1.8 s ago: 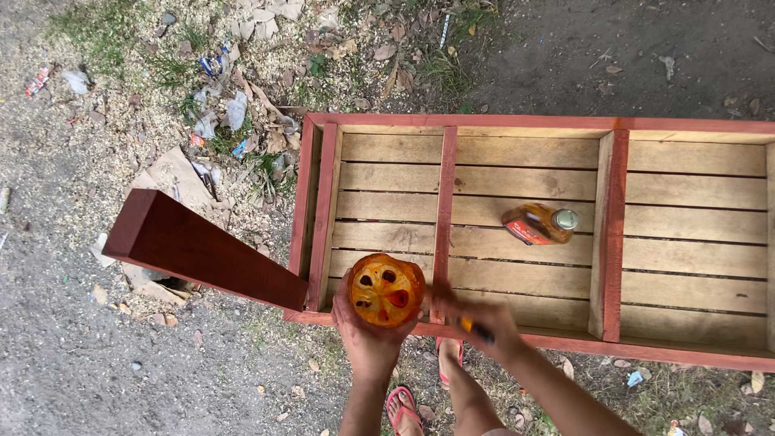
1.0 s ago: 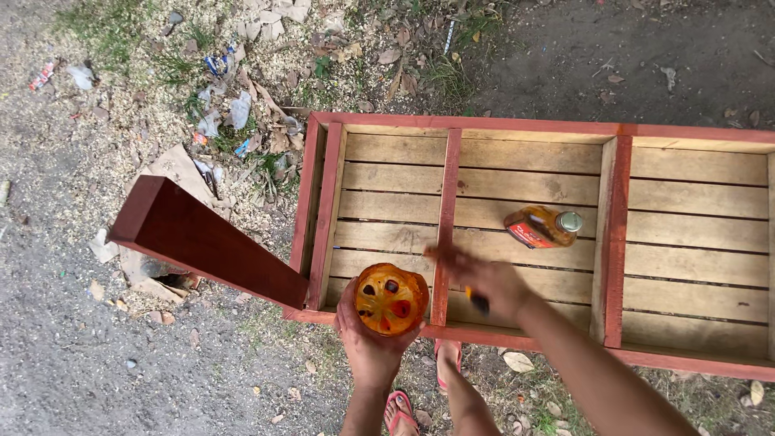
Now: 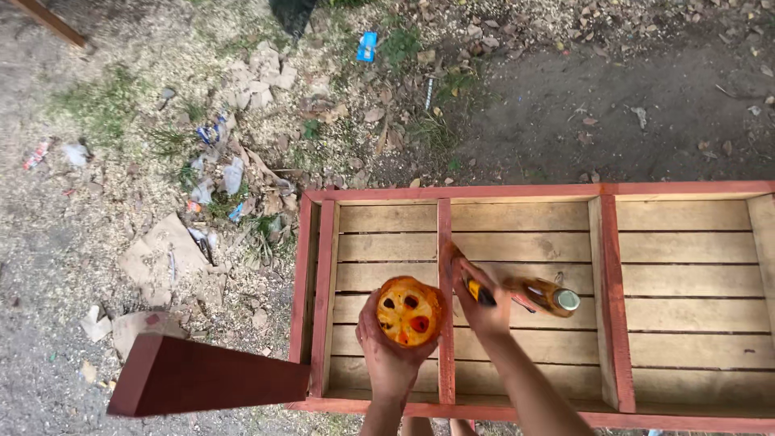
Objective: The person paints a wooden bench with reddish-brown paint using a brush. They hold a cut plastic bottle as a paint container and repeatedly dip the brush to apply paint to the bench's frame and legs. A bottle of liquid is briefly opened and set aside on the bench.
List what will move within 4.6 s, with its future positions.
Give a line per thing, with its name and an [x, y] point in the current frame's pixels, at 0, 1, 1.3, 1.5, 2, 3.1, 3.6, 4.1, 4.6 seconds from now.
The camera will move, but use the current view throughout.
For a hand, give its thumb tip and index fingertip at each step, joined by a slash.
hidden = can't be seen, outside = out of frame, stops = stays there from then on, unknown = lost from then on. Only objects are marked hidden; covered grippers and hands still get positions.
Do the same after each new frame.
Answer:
paintbrush with yellow and black handle: [467, 279] [478, 304] [464, 204] [468, 269] [464, 194] [461, 202] [461, 309] [462, 381] [460, 428]
cut plastic bottle paint container: [409, 312] [410, 283] [411, 282] [408, 277] [407, 280] [406, 289] [401, 325] [397, 409] outside
left hand: [436, 335]/[378, 290] [433, 307]/[382, 258] [432, 310]/[382, 260] [429, 305]/[379, 253] [430, 304]/[377, 256] [426, 317]/[377, 265] [428, 353]/[375, 305] [427, 435]/[362, 386] outside/[327, 416]
right hand: [453, 277]/[461, 256] [463, 297]/[473, 281] [455, 200]/[463, 182] [455, 263]/[463, 248] [456, 188]/[467, 172] [451, 200]/[461, 181] [446, 311]/[457, 289] [443, 381]/[460, 367] [448, 420]/[456, 405]

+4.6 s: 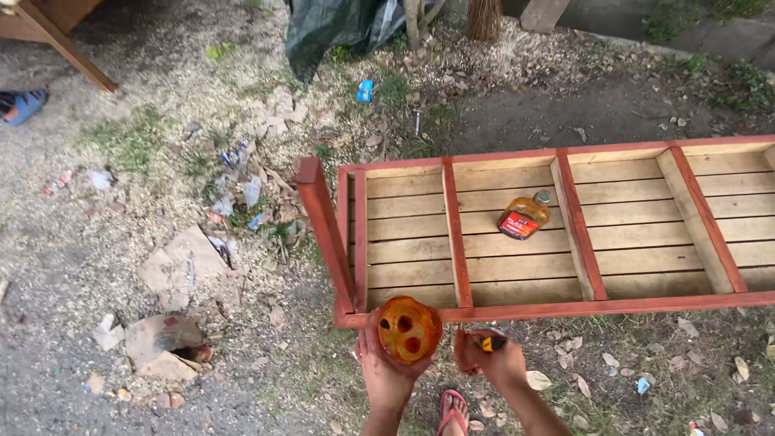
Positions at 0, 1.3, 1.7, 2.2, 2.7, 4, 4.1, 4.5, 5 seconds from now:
paintbrush with yellow and black handle: [477, 346] [274, 370] [276, 361] [272, 386] [431, 267] [383, 270] [388, 297] [392, 313] [392, 266]
cut plastic bottle paint container: [407, 329] [271, 342] [278, 326] [283, 321] [300, 307] [300, 305] [300, 301] [293, 281] [311, 249]
left hand: [432, 355]/[377, 310] [295, 359]/[239, 315] [284, 329]/[253, 300] [298, 337]/[249, 293] [326, 336]/[269, 287] [330, 316]/[280, 296] [329, 310]/[278, 292] [322, 289]/[273, 277] [338, 258]/[291, 242]
right hand: [466, 338]/[471, 331] [269, 391]/[254, 355] [279, 385]/[266, 351] [266, 407]/[245, 369] [420, 269]/[435, 238] [375, 270]/[381, 258] [383, 297]/[385, 285] [386, 308]/[386, 295] [384, 266]/[383, 254]

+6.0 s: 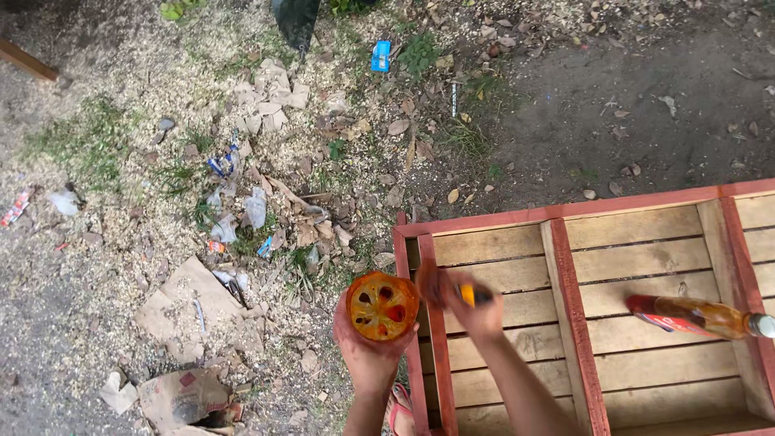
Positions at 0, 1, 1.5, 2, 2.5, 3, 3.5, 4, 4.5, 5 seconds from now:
paintbrush with yellow and black handle: [453, 291] [446, 256] [445, 255] [465, 293] [501, 383] outside outside outside outside outside
cut plastic bottle paint container: [381, 308] [385, 307] [373, 318] [378, 320] [362, 378] outside outside outside outside outside
left hand: [415, 326]/[350, 290] [417, 321]/[348, 295] [406, 330]/[336, 307] [410, 333]/[341, 309] [392, 400]/[322, 357] outside/[356, 407] outside outside outside outside
right hand: [445, 283]/[443, 281] [439, 259]/[438, 242] [449, 250]/[445, 239] [455, 290]/[460, 272] [477, 374]/[486, 358] [511, 424]/[521, 401] outside outside outside outside

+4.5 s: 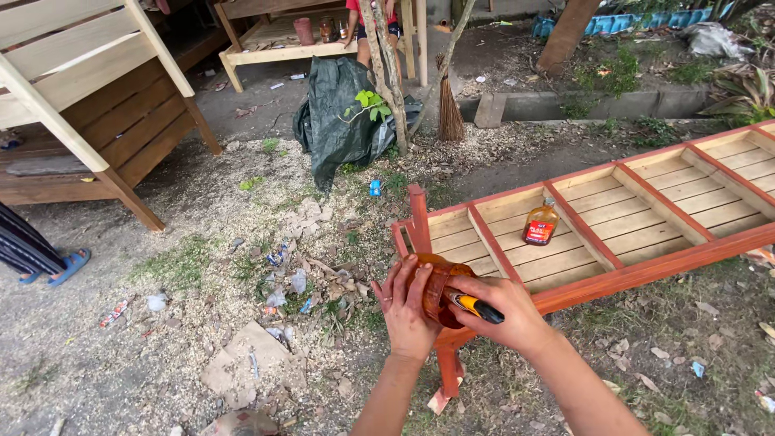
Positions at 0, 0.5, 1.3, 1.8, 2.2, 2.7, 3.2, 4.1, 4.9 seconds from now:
paintbrush with yellow and black handle: [455, 297] [404, 273] [419, 236] [437, 241] [427, 270] [400, 269] [401, 313] [386, 271] [387, 248]
cut plastic bottle paint container: [441, 291] [368, 267] [335, 229] [348, 191] [369, 192] [367, 222] [371, 221] [379, 227] [375, 211]
left hand: [441, 304]/[428, 265] [386, 300]/[350, 245] [348, 253]/[323, 217] [357, 210]/[345, 181] [372, 210]/[370, 181] [360, 238]/[372, 209] [363, 235]/[378, 215] [369, 244]/[385, 219] [368, 227]/[381, 203]
right hand: [455, 316]/[448, 283] [394, 281]/[395, 254] [415, 232]/[428, 230] [436, 237]/[438, 238] [426, 259]/[443, 261] [400, 261]/[414, 266] [406, 303]/[415, 314] [388, 273]/[400, 278] [382, 244]/[394, 245]

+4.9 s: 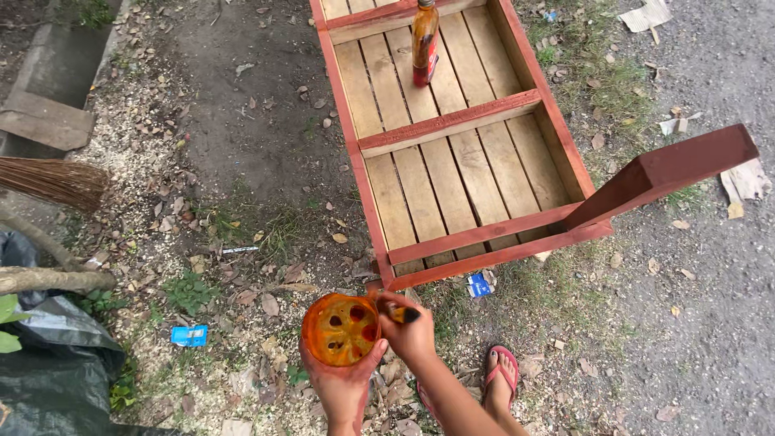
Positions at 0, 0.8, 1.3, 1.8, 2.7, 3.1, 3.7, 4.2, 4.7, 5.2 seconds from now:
paintbrush with yellow and black handle: [391, 308] [539, 268] [531, 283] [619, 256] [486, 277] [585, 258] [598, 250] [576, 262] [585, 274] [602, 255]
cut plastic bottle paint container: [341, 331] [408, 313] [443, 311] [492, 307] [453, 322] [497, 301] [530, 294] [537, 292] [530, 295] [508, 301]
left hand: [381, 344]/[322, 317] [445, 334]/[388, 296] [479, 339]/[417, 287] [523, 332]/[461, 285] [500, 328]/[423, 309] [536, 311]/[460, 286] [562, 310]/[493, 276] [568, 308]/[502, 274] [566, 309]/[495, 278] [547, 313]/[470, 285]
right hand: [384, 316]/[387, 295] [533, 287]/[517, 263] [535, 292]/[514, 272] [620, 272]/[591, 255] [496, 295]/[473, 284] [596, 265]/[571, 264] [599, 256]/[578, 249] [575, 273]/[556, 263] [591, 281]/[565, 265] [605, 257]/[584, 242]

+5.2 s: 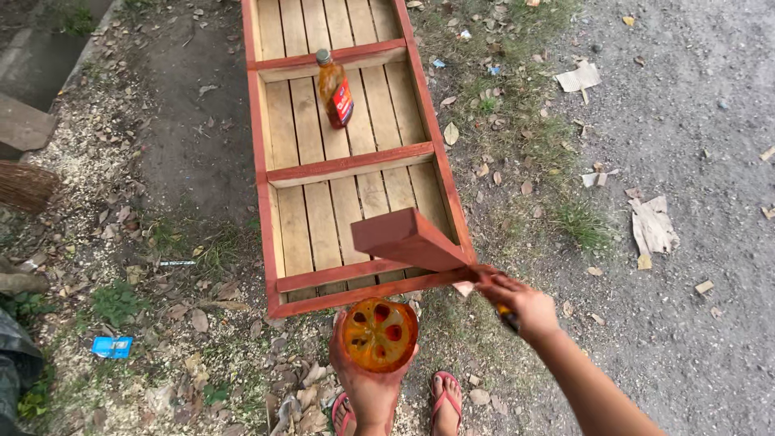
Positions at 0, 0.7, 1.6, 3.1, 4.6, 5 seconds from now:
paintbrush with yellow and black handle: [494, 297] [421, 238] [341, 265] [319, 264] [275, 260] [294, 244]
cut plastic bottle paint container: [379, 335] [310, 354] [280, 376] [272, 263] [240, 233] [250, 239]
red-brown folding wooden bench leg: [409, 241] [332, 270] [338, 287] [243, 358] stops
left hand: [415, 349]/[345, 317] [355, 357]/[275, 344] [324, 372]/[241, 376] [309, 293]/[237, 232] [263, 243]/[220, 213] [270, 258]/[205, 211]
right hand: [497, 298]/[480, 283] [405, 244]/[412, 213] [327, 271]/[329, 250] [299, 281]/[300, 236] [263, 271]/[271, 233] [271, 262]/[288, 230]

